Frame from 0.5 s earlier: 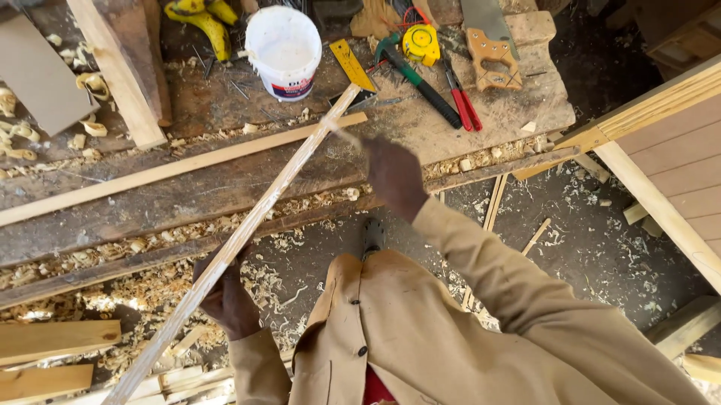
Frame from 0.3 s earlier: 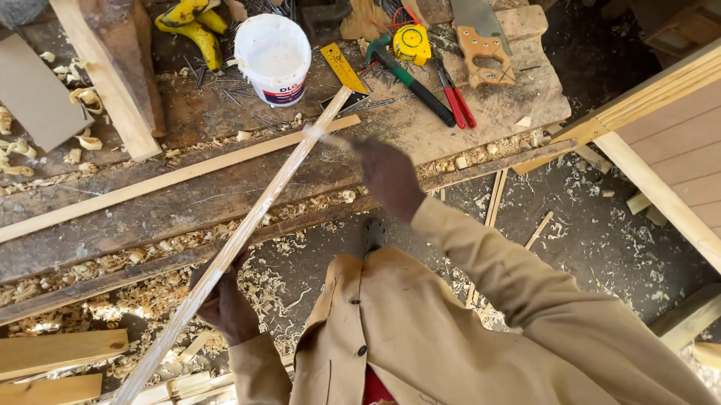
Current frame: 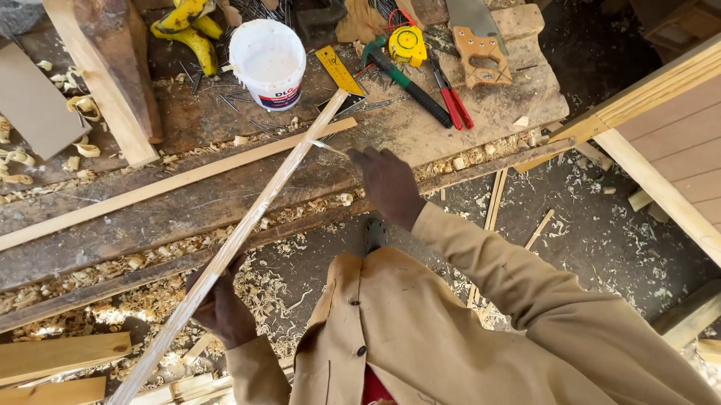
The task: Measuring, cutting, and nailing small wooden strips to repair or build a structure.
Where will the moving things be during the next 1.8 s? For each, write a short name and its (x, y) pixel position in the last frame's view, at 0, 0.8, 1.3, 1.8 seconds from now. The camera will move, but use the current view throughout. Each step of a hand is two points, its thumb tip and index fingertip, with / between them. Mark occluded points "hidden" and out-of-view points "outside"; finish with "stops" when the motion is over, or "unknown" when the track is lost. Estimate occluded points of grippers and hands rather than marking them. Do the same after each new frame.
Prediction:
small wooden glue spreader: (330, 149) (355, 117) (353, 95) (350, 91)
right hand: (368, 164)/(357, 148) (382, 128)/(370, 118) (390, 117)/(376, 96) (385, 108)/(370, 89)

